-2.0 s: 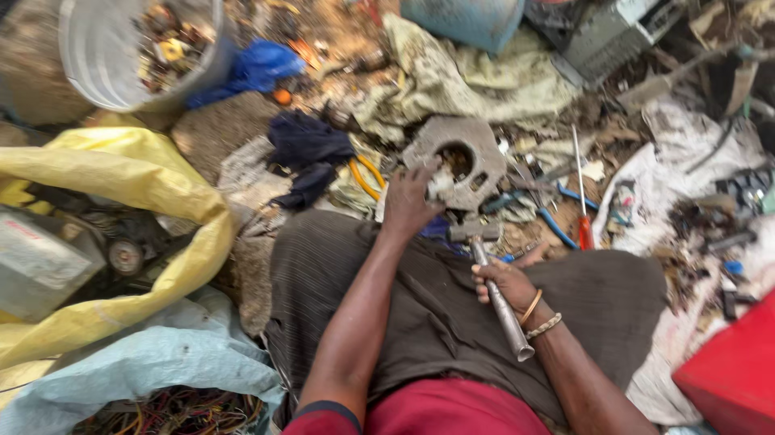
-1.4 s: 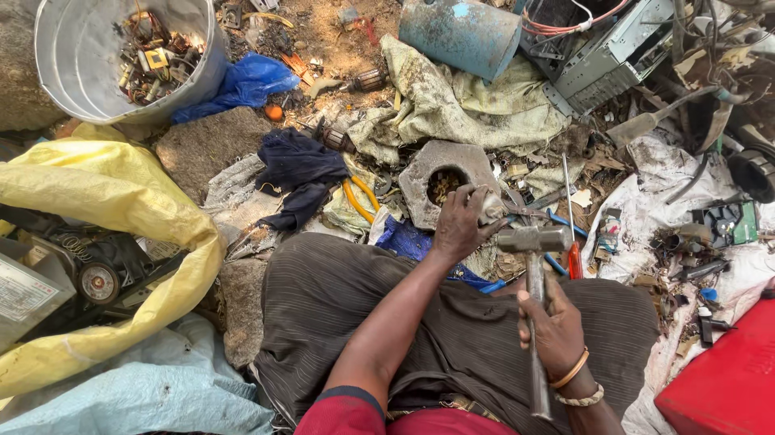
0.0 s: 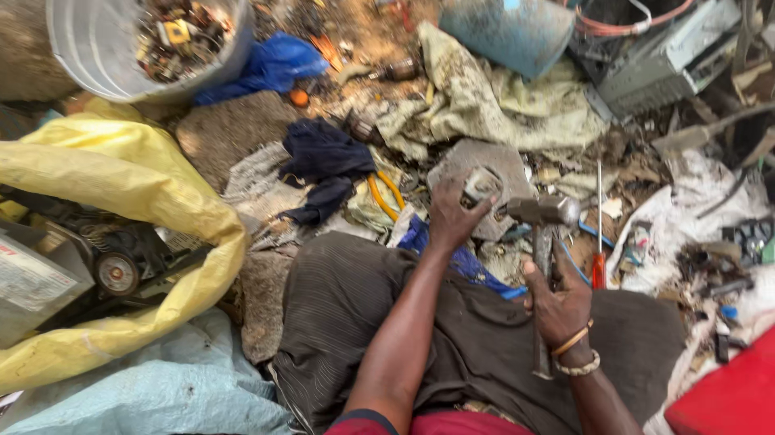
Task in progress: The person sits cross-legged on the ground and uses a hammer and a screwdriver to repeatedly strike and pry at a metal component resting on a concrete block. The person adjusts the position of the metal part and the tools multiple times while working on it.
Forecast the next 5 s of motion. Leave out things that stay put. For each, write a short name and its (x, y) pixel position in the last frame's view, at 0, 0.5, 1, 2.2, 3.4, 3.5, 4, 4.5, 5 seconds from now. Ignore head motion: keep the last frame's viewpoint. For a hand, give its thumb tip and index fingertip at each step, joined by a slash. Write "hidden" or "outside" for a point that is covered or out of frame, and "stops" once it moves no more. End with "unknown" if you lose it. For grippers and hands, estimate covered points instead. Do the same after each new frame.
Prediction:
steel hammer: (542, 260) (557, 261) (532, 208) (546, 262) (493, 316) stops
long red-handled screwdriver: (599, 230) (599, 230) (599, 230) (599, 230) (561, 223) (516, 217) (463, 199) (491, 279) (477, 316)
small grey metal component: (480, 187) (480, 179) (487, 176) (490, 172) (481, 223) (490, 243) (443, 224) (411, 199) (415, 202)
left hand: (496, 200)/(468, 170) (480, 201)/(469, 171) (491, 196)/(483, 160) (493, 191)/(486, 161) (491, 246)/(467, 180) (497, 266)/(490, 195) (444, 199)/(451, 197) (388, 175)/(394, 160) (393, 183)/(398, 165)
right hand: (528, 265)/(551, 236) (539, 269)/(563, 240) (516, 222)/(547, 198) (537, 262)/(532, 262) (544, 226)/(531, 232) (515, 226)/(495, 234) (448, 245)/(465, 212) (514, 350)/(526, 306) (506, 376)/(517, 344)

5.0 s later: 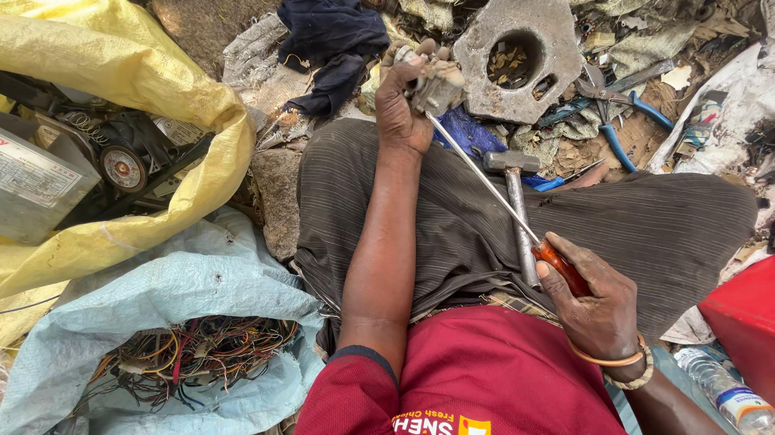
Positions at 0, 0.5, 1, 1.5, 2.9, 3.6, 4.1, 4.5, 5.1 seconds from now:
long red-handled screwdriver: (507, 208) (495, 211) (497, 201) (503, 203) (525, 205) (601, 176) (725, 105) (674, 91) (674, 91)
small grey metal component: (436, 85) (421, 85) (422, 88) (417, 88) (421, 100) (456, 95) (476, 86) (504, 60) (510, 61)
left hand: (409, 60)/(414, 40) (377, 59)/(393, 50) (376, 57)/(393, 52) (370, 58)/(392, 51) (376, 84)/(398, 64) (482, 110)/(431, 76) (503, 105)/(453, 69) (511, 84)/(488, 42) (504, 85)/(503, 39)
right hand: (537, 269)/(551, 235) (534, 269)/(543, 240) (542, 262)/(552, 230) (552, 266)/(556, 231) (580, 264)/(571, 231) (607, 240)/(621, 216) (702, 158)/(712, 136) (566, 157)/(577, 152) (484, 195)/(516, 172)

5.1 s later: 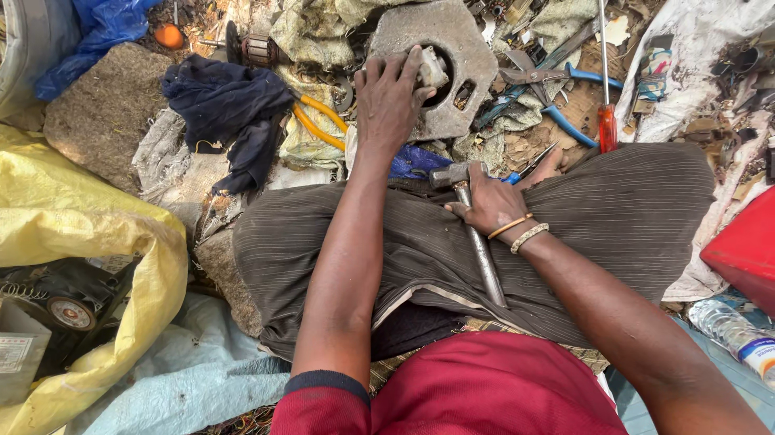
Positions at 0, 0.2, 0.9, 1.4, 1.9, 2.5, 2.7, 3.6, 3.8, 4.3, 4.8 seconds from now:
steel hammer: (472, 222) (473, 220) (527, 158) (526, 185) (506, 159) (537, 164) (542, 141) (520, 112) (532, 102) (539, 120) (533, 159)
small grey metal component: (429, 69) (430, 69) (415, 67) (461, 90) (466, 97) (469, 94) (470, 93) (474, 91) (474, 90) stops
left hand: (431, 95)/(414, 49) (438, 95)/(412, 48) (427, 98)/(395, 59) (465, 123)/(446, 68) (473, 124)/(454, 67) (474, 127)/(459, 70) (478, 126)/(460, 67) (479, 112)/(465, 81) (479, 117)/(464, 69) (484, 116)/(460, 81) (489, 115)/(462, 85)
right hand: (446, 207)/(474, 173) (454, 213)/(471, 164) (511, 183)/(512, 164) (511, 198)/(514, 178) (497, 165)/(501, 169) (526, 179)/(524, 170) (539, 171)/(534, 162) (519, 117)/(527, 113) (524, 116)/(535, 126) (536, 152)/(546, 147) (532, 161)/(535, 147)

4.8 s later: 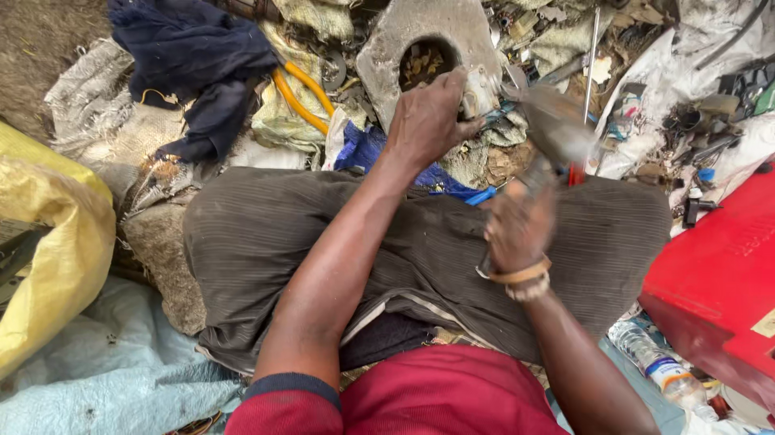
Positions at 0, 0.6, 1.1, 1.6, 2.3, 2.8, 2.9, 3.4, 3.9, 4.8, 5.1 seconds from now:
steel hammer: (535, 175) (540, 174) (537, 182) (530, 158) (528, 161) (559, 175) (575, 180) (560, 186) (563, 175) (501, 194) (454, 228)
small grey metal component: (477, 94) (467, 95) (470, 84) (474, 85) (470, 86) (472, 88) (469, 91) (461, 80) (462, 78) (458, 78) (466, 87)
left hand: (482, 123)/(461, 88) (479, 132)/(454, 65) (472, 123)/(482, 61) (467, 125)/(480, 51) (464, 128)/(480, 55) (462, 129)/(477, 55) (457, 132)/(480, 59) (469, 117)/(445, 50) (467, 111)/(439, 42) (466, 115)/(448, 52) (448, 111)/(460, 58)
right hand: (530, 178)/(530, 163) (529, 180)/(518, 184) (527, 183)/(515, 178) (517, 164)/(508, 174) (517, 172)/(509, 179) (531, 179)/(523, 182) (558, 200)/(540, 194) (541, 207)/(525, 201) (546, 187)/(534, 175) (494, 194)/(485, 194) (448, 214)/(436, 228)

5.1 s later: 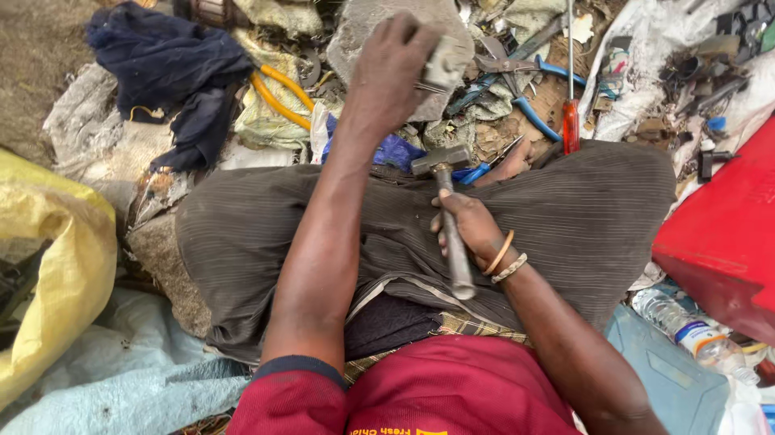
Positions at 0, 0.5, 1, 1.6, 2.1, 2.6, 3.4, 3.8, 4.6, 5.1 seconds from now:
steel hammer: (448, 205) (446, 228) stops
long red-handled screwdriver: (570, 75) (570, 75) outside hidden (338, 18) (419, 35) (466, 35) (476, 62) (475, 85) (485, 100)
small grey metal component: (443, 64) (416, 55) (413, 59) (413, 48) (412, 56) (416, 54) (413, 50) stops
left hand: (429, 91)/(432, 35) (380, 68)/(422, 30) (380, 76)/(417, 37) (387, 74)/(435, 74) (390, 72)/(433, 76) (409, 61)/(427, 52) (406, 82)/(423, 69) (402, 68)/(422, 56) (404, 66)/(424, 50) (407, 73)/(424, 52)
right hand: (443, 194)/(434, 211) (564, 127)/(592, 119) (593, 83)/(605, 78) (565, 126)/(569, 98) (563, 93)/(561, 63) (570, 88)/(552, 61) (581, 133)/(559, 96) (557, 106)/(556, 121) (560, 157)/(544, 114) (555, 137)/(572, 131)

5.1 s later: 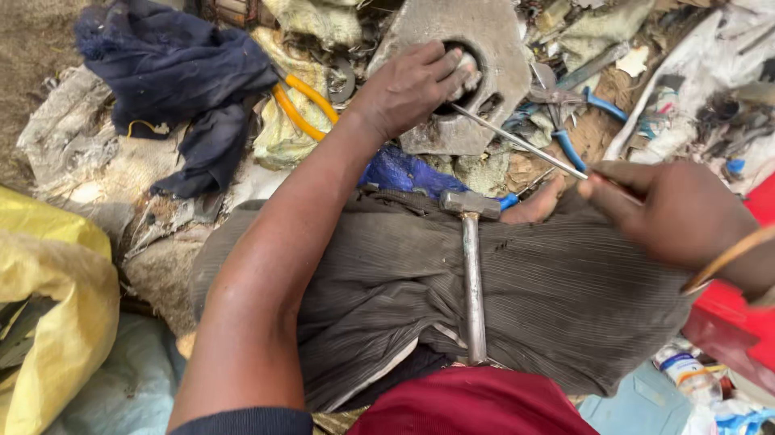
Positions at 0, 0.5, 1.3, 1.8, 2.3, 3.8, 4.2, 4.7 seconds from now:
long red-handled screwdriver: (551, 160) (549, 150) (675, 119) (617, 110) (623, 117) stops
knife with dark blade: hidden hidden hidden hidden hidden (322, 145) (462, 190) (415, 84)
left hand: (441, 86)/(464, 65) (442, 91)/(460, 66) (441, 81)/(460, 35) (443, 87)/(453, 47) outside (343, 133)/(305, 120) (449, 199)/(436, 187) (408, 100)/(385, 91)
right hand: (598, 186)/(611, 176) (597, 177)/(599, 180) (684, 168)/(698, 155) (638, 164)/(646, 150) (555, 190)/(565, 172) (475, 235)/(512, 179) (493, 184)/(497, 162) (448, 252)/(473, 211)

